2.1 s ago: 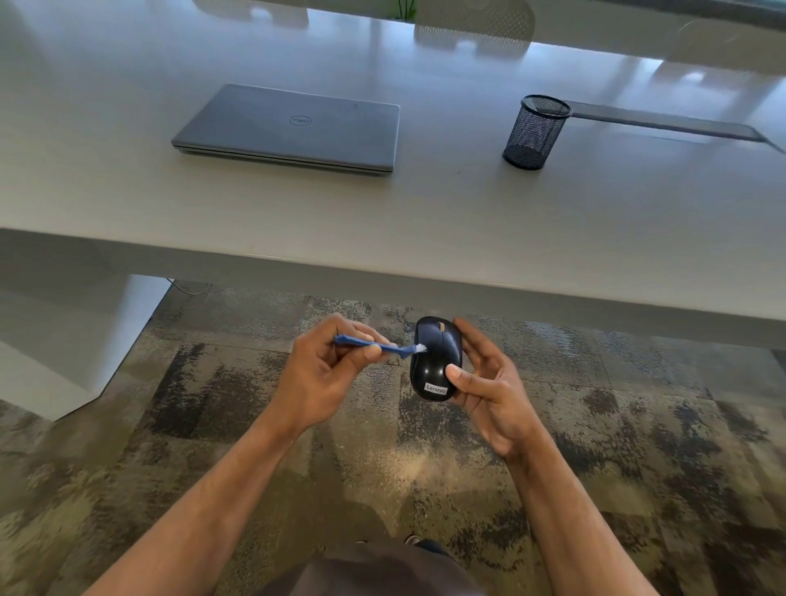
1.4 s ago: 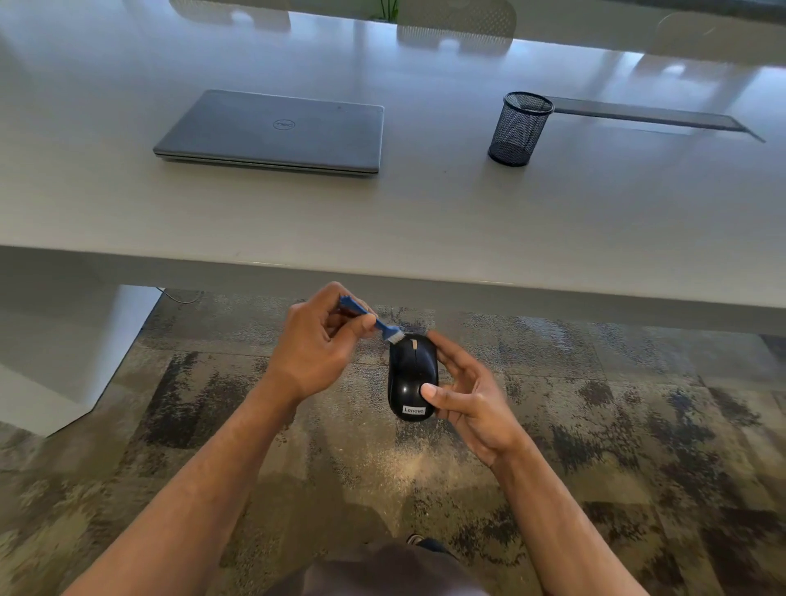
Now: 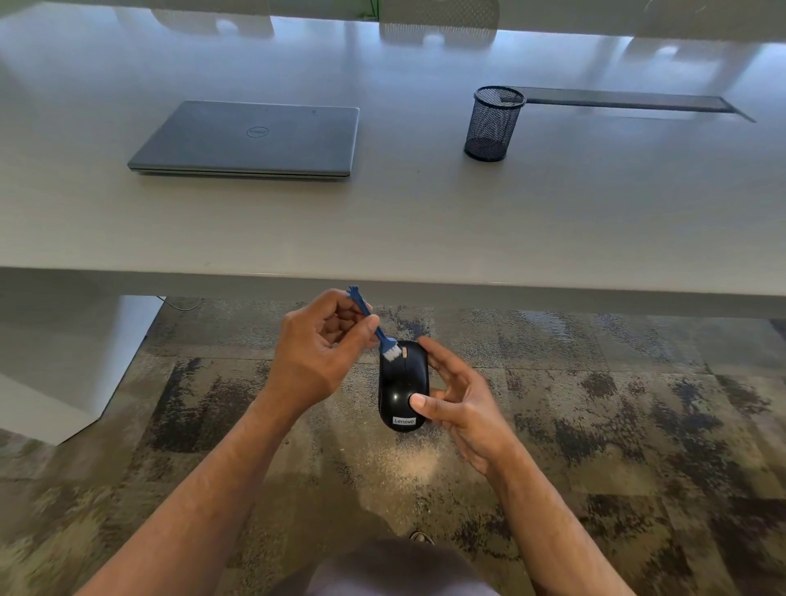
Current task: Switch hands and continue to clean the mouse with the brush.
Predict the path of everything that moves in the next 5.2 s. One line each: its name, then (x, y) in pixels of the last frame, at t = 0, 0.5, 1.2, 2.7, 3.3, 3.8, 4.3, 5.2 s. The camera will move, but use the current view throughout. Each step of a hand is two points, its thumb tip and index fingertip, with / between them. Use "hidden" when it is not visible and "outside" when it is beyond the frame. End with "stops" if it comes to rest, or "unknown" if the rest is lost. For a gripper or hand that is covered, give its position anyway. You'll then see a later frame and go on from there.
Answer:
black computer mouse: (403, 386) (418, 379) (421, 370) (427, 368) (426, 368) (418, 366) (413, 365) (406, 361)
small blue cleaning brush: (372, 323) (390, 312) (409, 304) (403, 296) (410, 293) (411, 293) (407, 293) (400, 289)
left hand: (376, 319)/(370, 315) (391, 309)/(390, 304) (409, 301)/(407, 295) (400, 295)/(408, 281) (407, 294)/(417, 278) (406, 295)/(415, 280) (399, 292)/(408, 279) (396, 290)/(407, 274)
right hand: (406, 409)/(417, 344) (426, 402)/(428, 338) (429, 389)/(430, 329) (437, 389)/(435, 326) (436, 388)/(433, 326) (426, 387)/(428, 324) (420, 385)/(422, 323) (412, 380)/(415, 320)

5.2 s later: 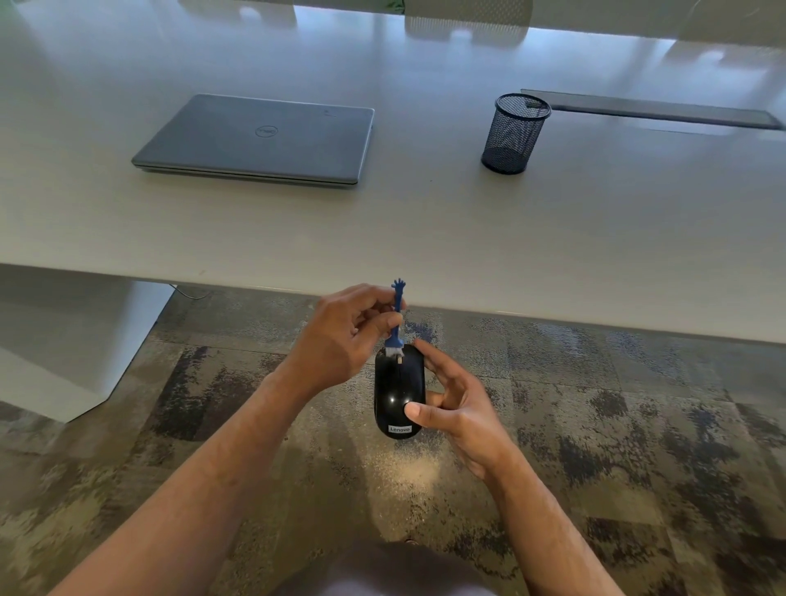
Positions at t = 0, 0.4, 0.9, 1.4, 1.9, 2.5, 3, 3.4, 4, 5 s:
right hand: (403, 415)/(412, 347) (402, 416)/(411, 347) (406, 414)/(413, 345) (408, 411)/(417, 343) (408, 411)/(417, 344) (407, 418)/(416, 348) (415, 423)/(422, 352) (416, 424)/(422, 352) stops

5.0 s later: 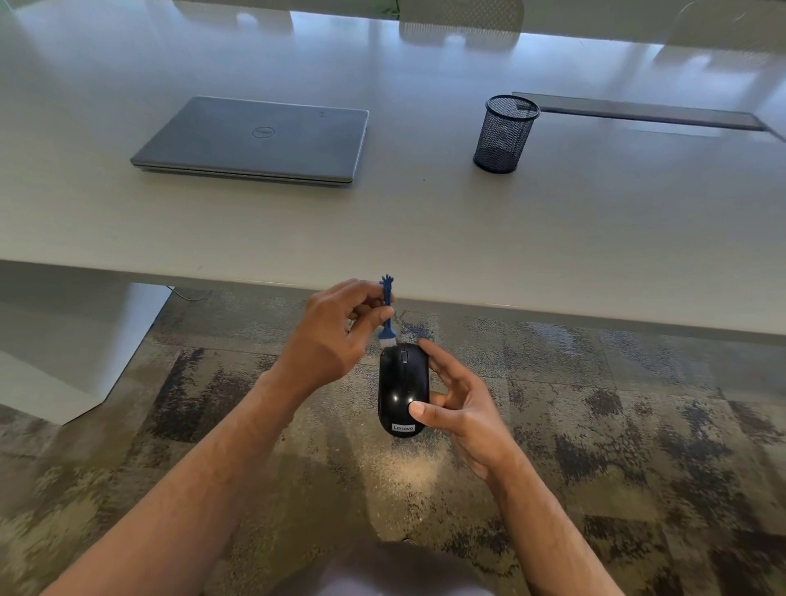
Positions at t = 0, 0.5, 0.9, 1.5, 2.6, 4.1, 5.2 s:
small blue cleaning brush: (387, 311) (392, 323) (410, 329) (403, 328) (401, 320) (398, 326) (385, 324)
left hand: (385, 310)/(393, 295) (391, 320)/(397, 309) (406, 327)/(413, 316) (401, 330)/(408, 318) (399, 317)/(407, 307) (398, 328)/(402, 315) (382, 324)/(389, 308)

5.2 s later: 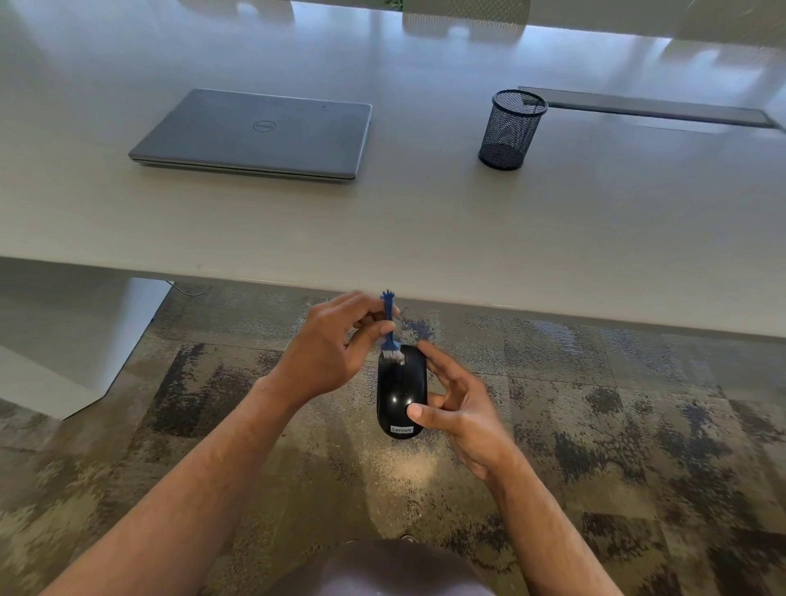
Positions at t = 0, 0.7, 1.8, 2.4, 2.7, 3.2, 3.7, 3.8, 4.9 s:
small blue cleaning brush: (389, 326) (388, 316) (397, 315) (397, 322) (408, 323) (403, 319) (394, 315) (399, 316) (409, 337)
left hand: (386, 325)/(393, 309) (388, 316)/(399, 297) (395, 315)/(407, 296) (395, 322)/(406, 308) (404, 321)/(414, 308) (404, 319)/(412, 302) (393, 315)/(403, 298) (400, 315)/(409, 300) (405, 337)/(410, 325)

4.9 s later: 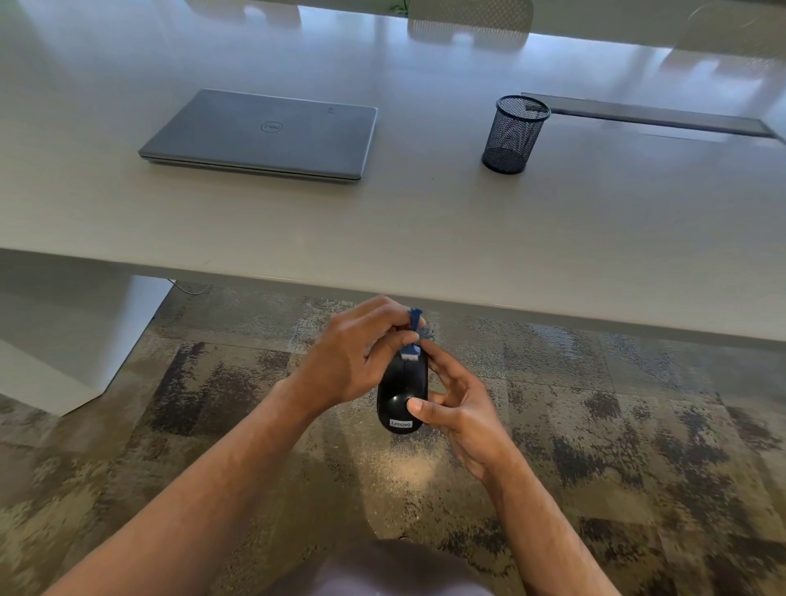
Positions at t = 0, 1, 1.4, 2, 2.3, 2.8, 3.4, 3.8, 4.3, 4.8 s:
small blue cleaning brush: (413, 333) (397, 321) (389, 329) (390, 328) (405, 338) (410, 340) (410, 338) (398, 336) stops
left hand: (409, 333)/(414, 322) (395, 320)/(402, 307) (381, 327)/(389, 315) (389, 327)/(395, 313) (403, 335)/(411, 325) (408, 338)/(415, 325) (408, 336)/(414, 322) (395, 333)/(401, 321) (394, 332)/(405, 318) (397, 332)/(409, 321)
right hand: (407, 409)/(418, 346) (406, 414)/(415, 349) (404, 414)/(416, 349) (407, 414)/(417, 350) (407, 416)/(418, 351) (409, 420)/(419, 353) (413, 422)/(424, 356) stops

